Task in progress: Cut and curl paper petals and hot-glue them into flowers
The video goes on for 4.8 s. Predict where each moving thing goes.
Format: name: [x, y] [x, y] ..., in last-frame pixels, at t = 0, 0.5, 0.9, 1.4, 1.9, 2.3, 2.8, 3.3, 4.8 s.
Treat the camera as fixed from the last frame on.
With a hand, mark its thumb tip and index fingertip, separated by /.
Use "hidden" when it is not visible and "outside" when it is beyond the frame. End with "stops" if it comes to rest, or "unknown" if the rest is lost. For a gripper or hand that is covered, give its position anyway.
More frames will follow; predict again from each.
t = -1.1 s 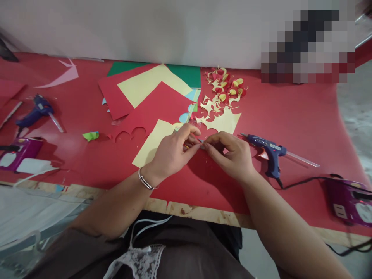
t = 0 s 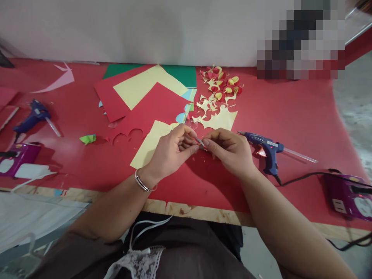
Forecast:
thin yellow paper strip: [202, 143] [203, 143] [196, 139] [182, 121] [179, 119] [198, 136] [207, 146] [211, 147] [205, 165]
thin blue paintbrush: hidden hidden hidden [236, 146] [236, 146] [238, 152] [231, 163] [230, 163] [232, 171]
left hand: [199, 148]/[195, 140] [202, 146]/[195, 140] [197, 143]/[189, 136] [183, 126]/[175, 122] [179, 123]/[173, 122] [199, 139]/[197, 135] [210, 148]/[207, 146] [214, 148]/[210, 147] [215, 157]/[211, 158]
right hand: [202, 140]/[206, 147] [202, 140]/[208, 147] [211, 137]/[213, 141] [228, 152]/[229, 154] [228, 149]/[228, 151] [241, 155]/[242, 159] [241, 157]/[242, 160] [235, 167]/[238, 170] [232, 170]/[232, 173]

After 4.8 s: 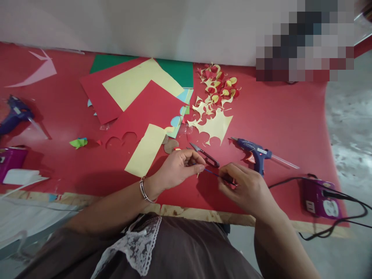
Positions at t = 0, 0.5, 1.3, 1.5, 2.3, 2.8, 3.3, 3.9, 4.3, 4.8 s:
thin yellow paper strip: [198, 174] [197, 174] [200, 172] [200, 170] [199, 175] [197, 178] [196, 171] [198, 160] [199, 163] [201, 165]
thin blue paintbrush: [223, 177] [222, 178] [222, 178] [222, 178] [222, 180] [222, 182] [224, 177] [233, 161] [229, 161] [230, 163]
left hand: [208, 167]/[204, 167] [207, 168]/[202, 167] [205, 168]/[204, 164] [204, 160]/[203, 160] [206, 168]/[205, 160] [201, 172]/[207, 167] [201, 164]/[204, 157] [202, 154]/[202, 151] [204, 156]/[203, 156] [204, 159]/[207, 158]
right hand: [223, 177]/[222, 181] [219, 177]/[217, 179] [221, 178]/[218, 180] [220, 178]/[218, 180] [219, 179]/[216, 182] [218, 181]/[216, 184] [224, 179]/[223, 182] [236, 157]/[234, 168] [222, 154]/[225, 167] [222, 155]/[224, 168]

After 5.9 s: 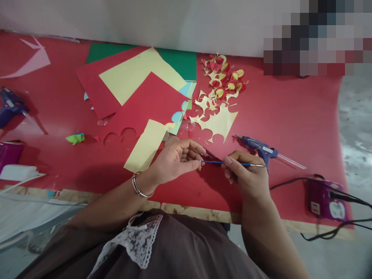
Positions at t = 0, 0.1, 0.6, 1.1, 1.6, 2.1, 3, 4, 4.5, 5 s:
thin blue paintbrush: [232, 164] [232, 164] [233, 167] [235, 168] [235, 168] [234, 168] [235, 171] [233, 170] stops
left hand: [203, 166]/[204, 155] [203, 168]/[202, 156] [202, 169]/[199, 159] [205, 161]/[203, 161] [204, 167]/[205, 166] [203, 165]/[206, 163] [206, 172]/[204, 155] [201, 170]/[199, 165] [201, 163]/[203, 164] [202, 170]/[206, 163]
right hand: [223, 157]/[224, 169] [224, 157]/[224, 169] [222, 163]/[225, 173] [223, 163]/[227, 174] [224, 162]/[227, 174] [224, 163]/[225, 173] [223, 167]/[227, 177] [220, 166]/[224, 177] [224, 161]/[223, 174] [226, 160]/[224, 174]

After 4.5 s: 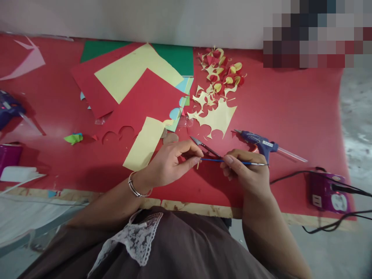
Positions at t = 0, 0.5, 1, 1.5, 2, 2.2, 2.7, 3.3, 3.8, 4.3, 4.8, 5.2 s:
left hand: [199, 159]/[201, 160] [200, 165]/[204, 158] [202, 158]/[204, 151] [201, 166]/[206, 153] [202, 166]/[199, 159] [203, 167]/[198, 162] [202, 166]/[197, 159] [204, 162]/[199, 157] [200, 166]/[201, 157] [199, 160]/[199, 154] [200, 161]/[199, 160] [200, 166]/[200, 162]
right hand: [223, 156]/[222, 169] [224, 155]/[223, 169] [222, 157]/[222, 171] [222, 157]/[222, 171] [221, 160]/[222, 171] [220, 160]/[223, 172] [218, 162]/[222, 173] [219, 164]/[223, 174] [219, 163]/[222, 173] stops

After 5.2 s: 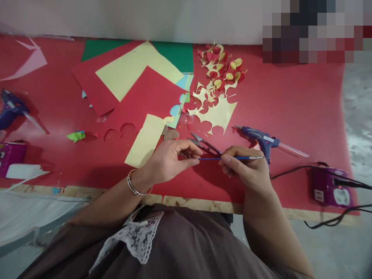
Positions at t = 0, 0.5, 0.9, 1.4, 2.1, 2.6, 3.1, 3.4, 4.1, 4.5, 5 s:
thin yellow paper strip: [199, 160] [199, 160] [198, 160] [199, 156] [200, 152] [198, 150] [193, 142] [197, 144] [200, 150] [202, 149] [203, 152]
thin blue paintbrush: [230, 158] [231, 158] [231, 158] [233, 158] [233, 157] [234, 154] [242, 148] [228, 153] [190, 155] stops
left hand: [201, 161]/[201, 157] [202, 163]/[203, 151] [203, 155]/[203, 150] [204, 161]/[200, 148] [206, 162]/[197, 143] [205, 155]/[193, 142] [199, 147]/[191, 136] [202, 150]/[194, 143] [202, 155]/[198, 148] [206, 147]/[199, 152] [209, 154]/[199, 160]
right hand: [220, 155]/[221, 167] [221, 155]/[222, 166] [222, 155]/[223, 166] [221, 155]/[224, 166] [224, 152]/[223, 163] [226, 151]/[224, 161] [233, 146]/[232, 156] [226, 154]/[226, 156] [206, 153]/[201, 153] [208, 154]/[204, 155] [209, 156]/[202, 157]

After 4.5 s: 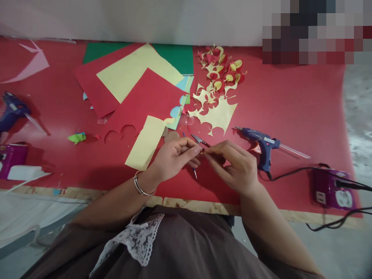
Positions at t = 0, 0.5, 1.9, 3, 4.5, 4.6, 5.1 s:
thin yellow paper strip: [202, 150] [203, 153] [205, 157] [188, 136] [198, 142] [197, 141] [193, 145]
thin blue paintbrush: [191, 157] [191, 157] [191, 157] [196, 160] [254, 182] [260, 183] [210, 140]
left hand: [206, 149]/[199, 153] [210, 156]/[200, 162] [209, 160]/[204, 160] [192, 137]/[189, 138] [202, 145]/[197, 150] [200, 144]/[196, 148] [192, 146]/[188, 154]
right hand: [208, 155]/[204, 156] [209, 158]/[203, 158] [210, 157]/[206, 159] [203, 165]/[204, 167] [214, 159]/[219, 159] [217, 160]/[222, 159] [212, 151]/[212, 151]

